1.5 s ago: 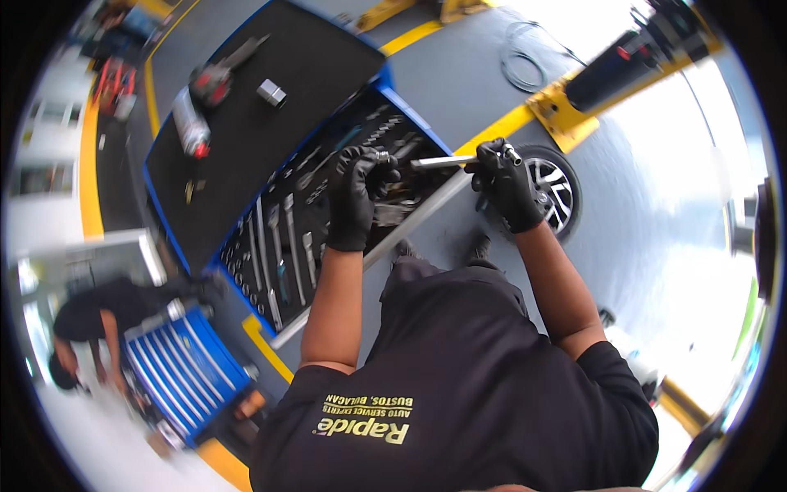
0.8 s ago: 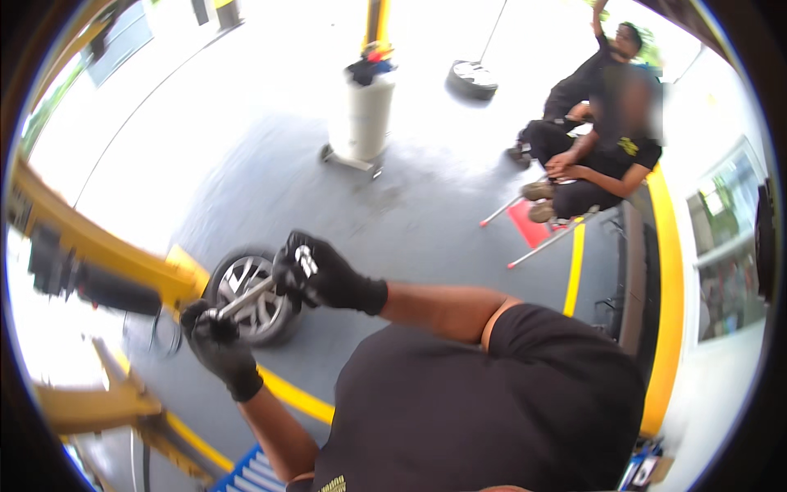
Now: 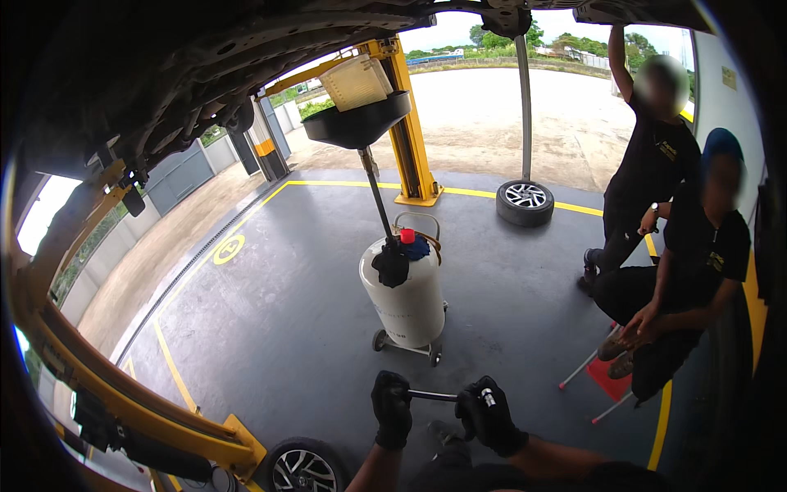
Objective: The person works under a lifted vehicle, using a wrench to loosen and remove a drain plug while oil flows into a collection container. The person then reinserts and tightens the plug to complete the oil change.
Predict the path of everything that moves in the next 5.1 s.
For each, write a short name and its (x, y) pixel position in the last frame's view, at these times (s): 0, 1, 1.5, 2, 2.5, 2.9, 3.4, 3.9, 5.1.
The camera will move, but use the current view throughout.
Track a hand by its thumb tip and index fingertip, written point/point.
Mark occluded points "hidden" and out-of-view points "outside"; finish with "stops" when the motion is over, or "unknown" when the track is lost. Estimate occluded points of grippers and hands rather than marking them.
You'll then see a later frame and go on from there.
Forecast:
long chrome socket extension bar: (432, 396) (375, 157) (366, 124) (346, 38) (328, 19) (324, 16) (325, 17) (329, 17) (333, 17)
short chrome socket: (488, 397) (415, 155) (400, 132) (376, 54) (347, 32) (343, 34) (349, 29) stops
left hand: (397, 384)/(401, 386) (352, 151)/(356, 155) (349, 108)/(350, 112) (339, 28)/(340, 21) (324, 1)/outside outside outside (328, 5)/outside (329, 0)/outside
right hand: (465, 392)/(468, 398) (400, 157)/(396, 160) (381, 130)/(377, 142) (362, 46)/(350, 56) (335, 28)/(332, 34) stops

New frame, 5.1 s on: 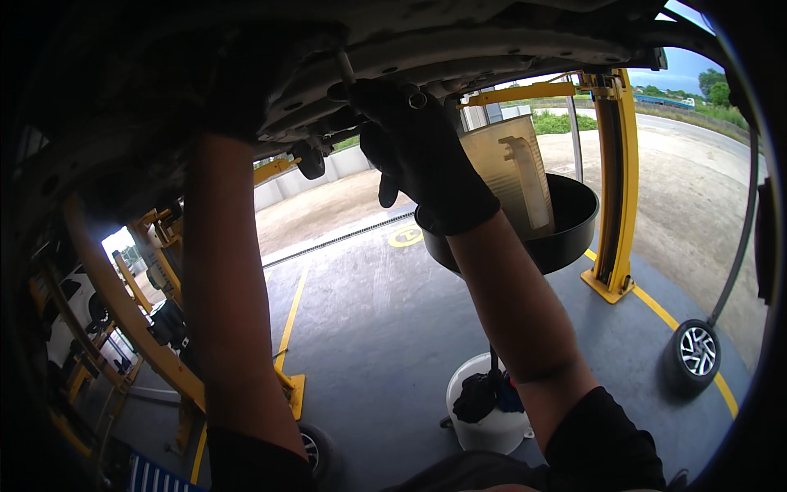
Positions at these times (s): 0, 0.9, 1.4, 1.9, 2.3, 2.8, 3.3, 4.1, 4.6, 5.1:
long chrome socket extension bar: (347, 65) (392, 48) (398, 51) (399, 61) (407, 67) (402, 68) (400, 52) (413, 78) (394, 86) (401, 71)
short chrome socket: (417, 100) (451, 95) (451, 92) (472, 100) (463, 97) (458, 93) (477, 96) (463, 103) (466, 108) (475, 102)
left hand: (328, 23)/outside (388, 10)/outside (387, 32)/(373, 31) (388, 33)/(387, 20) (404, 7)/outside (378, 29)/(379, 13) (374, 28)/(372, 13) (378, 0)/outside (373, 16)/outside (378, 18)/outside
right hand: (336, 109)/(352, 114) (390, 75)/(367, 77) (394, 96)/(394, 73) (404, 106)/(400, 81) (404, 89)/(400, 78) (404, 92)/(404, 81) (412, 90)/(408, 85) (395, 93)/(400, 90) (410, 92)/(390, 93) (413, 86)/(409, 93)

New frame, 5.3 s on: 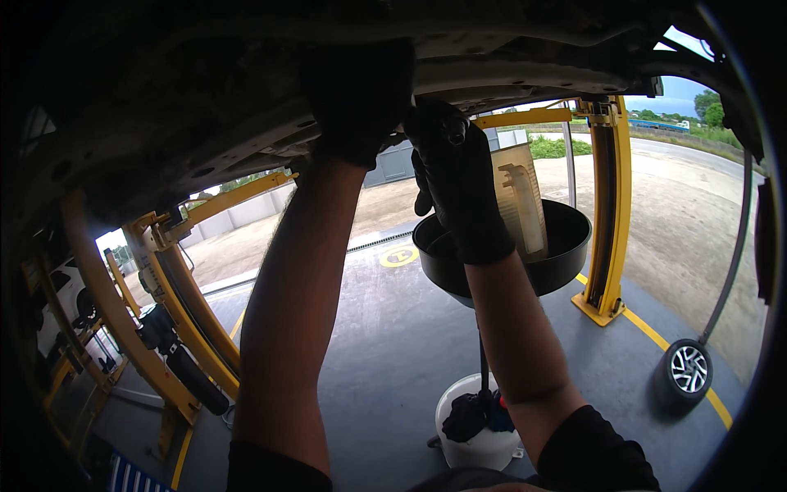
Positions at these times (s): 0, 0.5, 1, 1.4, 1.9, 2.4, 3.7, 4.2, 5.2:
long chrome socket extension bar: (412, 100) (413, 82) (421, 167) (427, 357) (541, 442) (581, 373) hidden (442, 81) (444, 78)
short chrome socket: (456, 132) (458, 131) (473, 259) (457, 418) (554, 469) (610, 411) hidden (484, 114) (482, 117)
left hand: (403, 39)/(389, 13) (383, 61)/(388, 20) (343, 139)/(366, 100) (405, 320)/(410, 316) (515, 389)/(511, 389) (546, 384)/(541, 377) (414, 64)/(404, 61) (434, 74)/(441, 59) (431, 69)/(433, 55)
right hand: (410, 109)/(410, 119) (414, 117)/(415, 122) (439, 238)/(435, 226) (451, 403)/(453, 379) (548, 462)/(547, 459) (595, 398)/(589, 398) (437, 126)/(431, 125) (441, 115)/(431, 108) (454, 107)/(446, 111)

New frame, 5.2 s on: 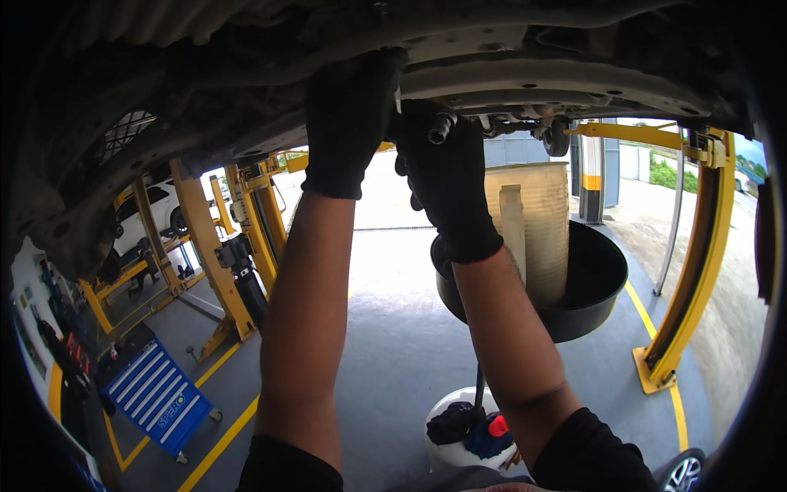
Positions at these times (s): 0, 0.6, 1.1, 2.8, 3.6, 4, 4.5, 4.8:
short chrome socket: (439, 129) (433, 141) (435, 149) (449, 141) hidden hidden (461, 142) (475, 146)
left hand: (391, 79)/(395, 63) (406, 66)/(397, 83) (402, 71)/(400, 68) (402, 71)/(402, 75) (396, 87)/(393, 76) (419, 72)/(409, 72) (412, 81)/(403, 76) (404, 68)/(414, 68)
right hand: (396, 121)/(392, 125) (384, 131)/(393, 123) (387, 130)/(398, 124) (393, 130)/(406, 127) (401, 149)/(408, 118) (434, 146)/(434, 109) (404, 121)/(413, 120) (403, 138)/(400, 132)

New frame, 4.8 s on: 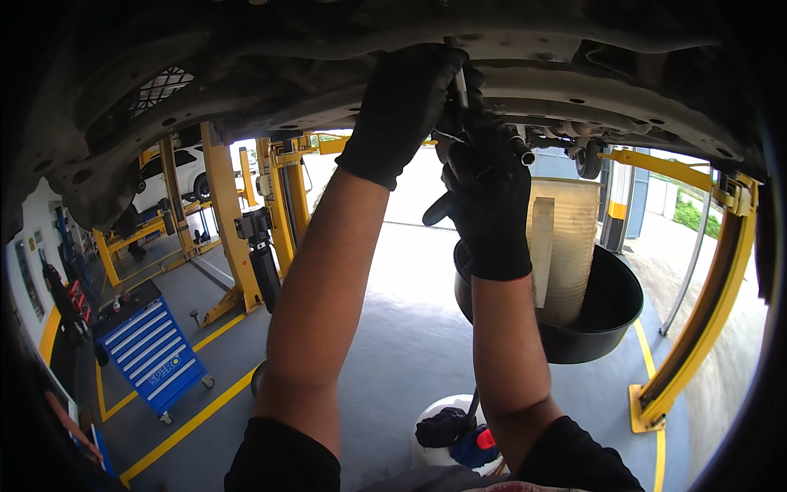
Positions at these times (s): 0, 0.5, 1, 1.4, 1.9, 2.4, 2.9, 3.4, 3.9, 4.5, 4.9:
long chrome socket extension bar: (460, 82) (451, 85) (406, 198) (414, 412) (511, 483) (525, 491) (499, 463) (429, 462) (504, 315) (526, 50) (508, 46)
short chrome socket: (523, 153) (505, 161) (447, 301) (449, 441) outside outside (521, 475) (469, 467) (555, 403) (584, 110) (559, 96)
left hand: (462, 62)/(471, 65) (457, 62)/(468, 71) (378, 132)/(396, 113) (376, 379)/(385, 378) (495, 431)/(490, 430) (481, 438)/(483, 429) (468, 458)/(460, 449) (415, 454)/(405, 443) (517, 361)/(516, 328) (537, 89)/(538, 76) (493, 68)/(494, 59)
right hand: (452, 132)/(450, 126) (460, 125)/(448, 130) (407, 275)/(410, 249) (442, 441)/(438, 429) outside outside (515, 477)/(506, 477) (453, 478)/(443, 479) (519, 432)/(499, 389) (557, 103)/(533, 126) (526, 99)/(513, 115)

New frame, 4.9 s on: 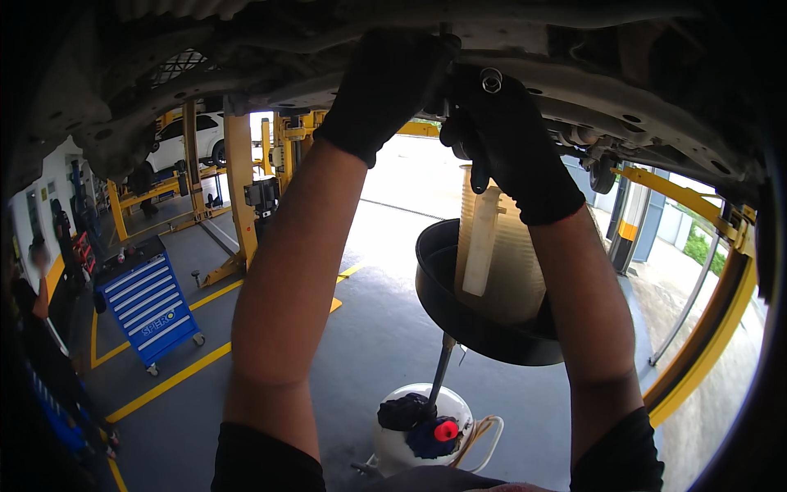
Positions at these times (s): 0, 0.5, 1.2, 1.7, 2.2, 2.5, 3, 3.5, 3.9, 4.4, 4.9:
long chrome socket extension bar: (446, 37) (447, 54) (437, 55) (437, 49) (432, 42) (436, 45) (434, 45) (440, 42) (440, 46) (436, 48) (432, 46)
short chrome socket: (491, 81) (476, 82) (485, 58) (478, 56) (463, 66) stops
left hand: (439, 58)/(440, 50) (425, 59)/(428, 51) (429, 96)/(457, 112) (421, 96)/(449, 105) (416, 94)/(454, 109) (409, 90)/(453, 106) (402, 95)/(439, 107) (411, 91)/(450, 101) (415, 94)/(448, 109) stops
right hand: (451, 85)/(443, 100) (433, 79)/(439, 95) (452, 75)/(430, 71) (447, 68)/(427, 70) (429, 69)/(414, 75) (427, 74)/(415, 75) (430, 72)/(414, 77) (420, 69)/(425, 85) (422, 75)/(428, 90) (425, 82)/(420, 81) (428, 78)/(411, 75)

